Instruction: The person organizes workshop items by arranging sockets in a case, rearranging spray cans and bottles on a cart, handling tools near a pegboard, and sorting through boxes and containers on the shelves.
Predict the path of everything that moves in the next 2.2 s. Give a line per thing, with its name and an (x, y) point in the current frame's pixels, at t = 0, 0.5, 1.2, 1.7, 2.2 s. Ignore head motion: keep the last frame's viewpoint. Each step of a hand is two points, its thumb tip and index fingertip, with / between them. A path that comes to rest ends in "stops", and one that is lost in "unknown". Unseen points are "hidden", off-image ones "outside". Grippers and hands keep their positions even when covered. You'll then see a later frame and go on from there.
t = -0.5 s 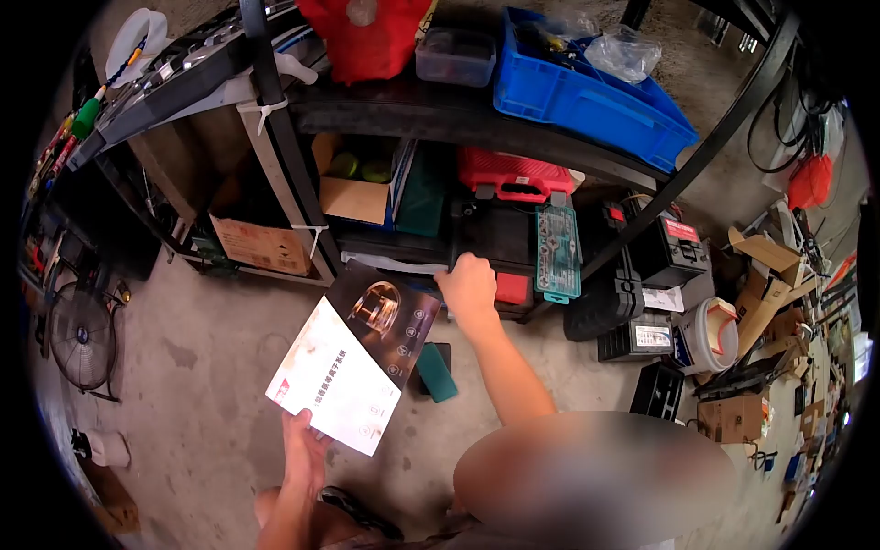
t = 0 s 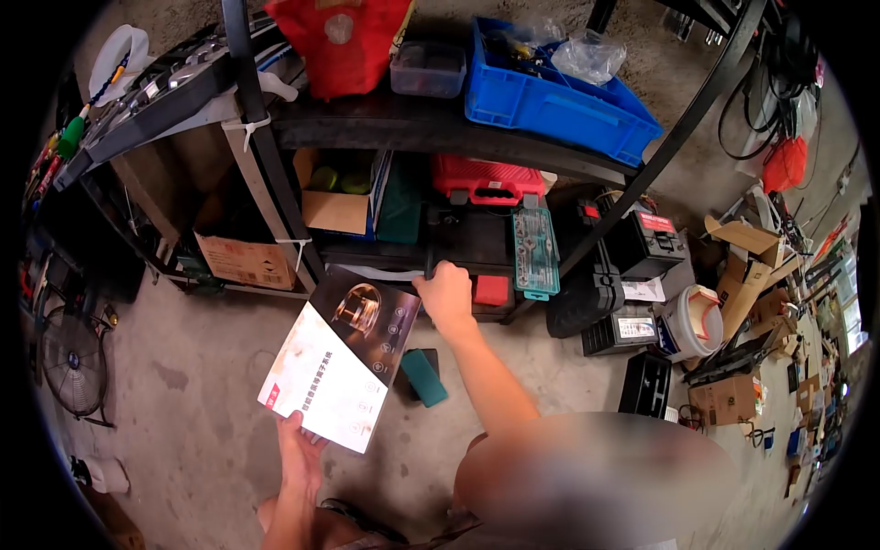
white and dark printed flat box: (340, 357) (337, 351) (358, 352) (365, 365) (364, 376)
left hand: (294, 413)/(294, 396) (291, 410)/(294, 396) (308, 405)/(312, 390) (319, 418)/(324, 408) (318, 435)/(309, 415)
right hand: (423, 276)/(438, 277) (428, 256)/(429, 263) (537, 284)/(533, 287) (492, 225)/(499, 218) (462, 198)/(472, 189)

